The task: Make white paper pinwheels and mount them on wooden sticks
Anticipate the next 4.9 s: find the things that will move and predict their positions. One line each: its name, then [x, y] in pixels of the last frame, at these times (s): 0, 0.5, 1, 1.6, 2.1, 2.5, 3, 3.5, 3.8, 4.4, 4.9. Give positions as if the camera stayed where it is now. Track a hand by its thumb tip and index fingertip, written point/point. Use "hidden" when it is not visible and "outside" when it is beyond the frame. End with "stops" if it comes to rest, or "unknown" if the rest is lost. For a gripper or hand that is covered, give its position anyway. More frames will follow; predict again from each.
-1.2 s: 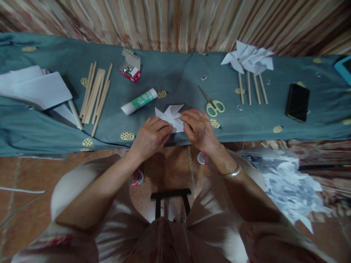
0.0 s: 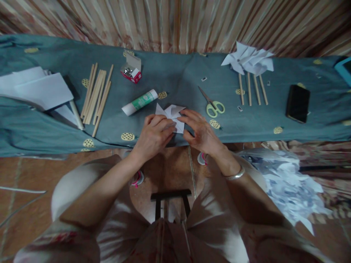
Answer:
left hand: [172, 132]/[176, 129] [172, 131]/[174, 131] [172, 133]/[176, 130] [172, 133]/[175, 131] [171, 131]/[176, 129] [171, 130]/[176, 129] [172, 130]/[175, 130] [172, 129]/[175, 130] [172, 129]/[176, 130] [157, 118]/[165, 117] [163, 120]/[168, 121]
right hand: [186, 131]/[175, 120] [183, 132]/[177, 125] [177, 127]/[177, 128] [180, 124]/[178, 125] [181, 124]/[178, 126] [180, 124]/[178, 127] [179, 124]/[175, 123] [180, 124]/[173, 122] [180, 126]/[172, 125] [174, 130]/[171, 128] [172, 132]/[171, 127]

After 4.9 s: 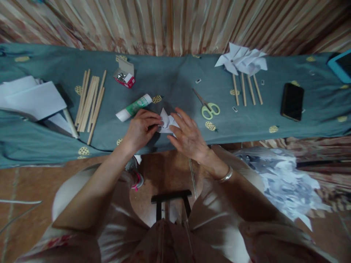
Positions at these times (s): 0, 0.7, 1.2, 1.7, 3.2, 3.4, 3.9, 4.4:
left hand: [159, 125]/[164, 125] [162, 120]/[166, 123] [169, 130]/[173, 130] [169, 127]/[171, 126] [170, 124]/[173, 119] stops
right hand: [168, 136]/[168, 131] [171, 134]/[168, 131] [178, 136]/[175, 129] [178, 134]/[176, 131] [178, 134]/[174, 129] [178, 134]/[172, 132] [177, 136]/[169, 131] [176, 135]/[170, 130]

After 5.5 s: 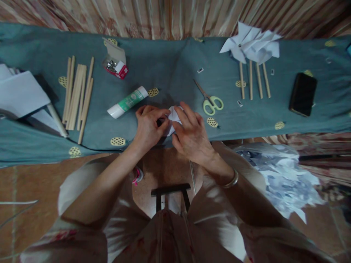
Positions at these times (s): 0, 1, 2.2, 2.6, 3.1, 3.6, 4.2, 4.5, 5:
white paper pinwheel: [172, 121] [170, 119] [162, 118] [159, 116] [159, 116] [162, 117] [165, 109] stops
left hand: [168, 120]/[172, 115] [157, 116]/[150, 104] [160, 117]/[157, 111] [164, 119]/[157, 108] [163, 118]/[159, 106] [164, 118]/[159, 107] [162, 111]/[156, 97] [161, 111]/[153, 94] [163, 112]/[154, 94]
right hand: [173, 132]/[168, 125] [174, 124]/[171, 126] [167, 131]/[162, 121] [167, 132]/[158, 119] [166, 135]/[156, 121] [164, 137]/[159, 120] [186, 102]/[193, 82] [163, 115]/[169, 99] [162, 113]/[171, 98]

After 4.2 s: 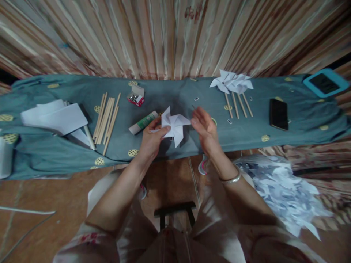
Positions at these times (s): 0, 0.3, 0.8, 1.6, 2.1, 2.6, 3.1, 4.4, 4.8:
white paper pinwheel: [173, 126] [171, 128] [172, 128] [173, 130] [173, 132] [171, 133] [156, 117] [157, 120] [151, 120]
left hand: [172, 127]/[166, 118] [171, 128]/[164, 116] [172, 129]/[165, 116] [175, 132]/[167, 117] [176, 135]/[169, 120] [174, 135]/[168, 122] [157, 119]/[151, 113] [159, 121]/[154, 118] [152, 122]/[145, 115]
right hand: [189, 121]/[193, 108] [173, 130]/[176, 120] [171, 129]/[177, 119] [172, 130]/[175, 122] [172, 134]/[174, 124] [171, 134]/[173, 124] [169, 125]/[171, 134] [161, 129]/[161, 131] [173, 124]/[172, 127]

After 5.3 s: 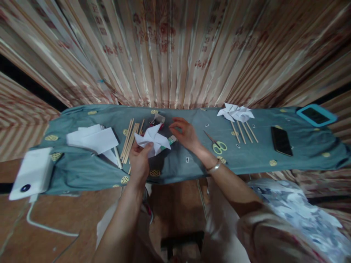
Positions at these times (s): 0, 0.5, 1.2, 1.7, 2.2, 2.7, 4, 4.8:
white paper pinwheel: [152, 141] [141, 141] [146, 139] [157, 141] [170, 141] [179, 141] [186, 147] [186, 148]
left hand: [155, 143]/[149, 136] [144, 143]/[136, 140] [149, 142]/[141, 137] [160, 144]/[153, 142] [173, 143]/[167, 139] [181, 143]/[175, 139] [191, 149]/[184, 139] [191, 151]/[183, 139]
right hand: [171, 129]/[167, 129] [157, 124]/[157, 122] unknown

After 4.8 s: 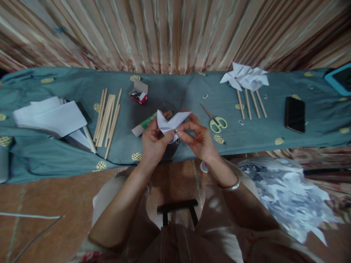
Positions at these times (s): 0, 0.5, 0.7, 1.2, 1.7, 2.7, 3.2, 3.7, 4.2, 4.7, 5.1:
white paper pinwheel: [172, 127] [172, 127] [172, 127] [172, 128] [172, 129] [167, 124] [170, 123] [174, 126] [163, 121] [159, 120] [158, 121]
metal thumbtack: [176, 131] [176, 131] [176, 130] [176, 131] [176, 131] hidden hidden hidden [185, 134] [183, 133] [180, 135]
left hand: [178, 131]/[168, 115] [177, 131]/[168, 116] [178, 131]/[169, 116] [177, 130]/[169, 118] [177, 131]/[169, 118] [169, 126]/[161, 117] [172, 126]/[164, 119] [174, 128]/[166, 117] [165, 123]/[157, 116] [162, 121]/[153, 115] [160, 122]/[152, 116]
right hand: [176, 131]/[177, 133] [176, 131]/[177, 133] [176, 131]/[177, 133] [176, 131]/[178, 134] [175, 133]/[178, 135] [189, 125]/[188, 126] [177, 133]/[180, 134] [183, 126]/[182, 129] [192, 125]/[189, 126] [184, 134]/[181, 136] [178, 136]/[178, 139]

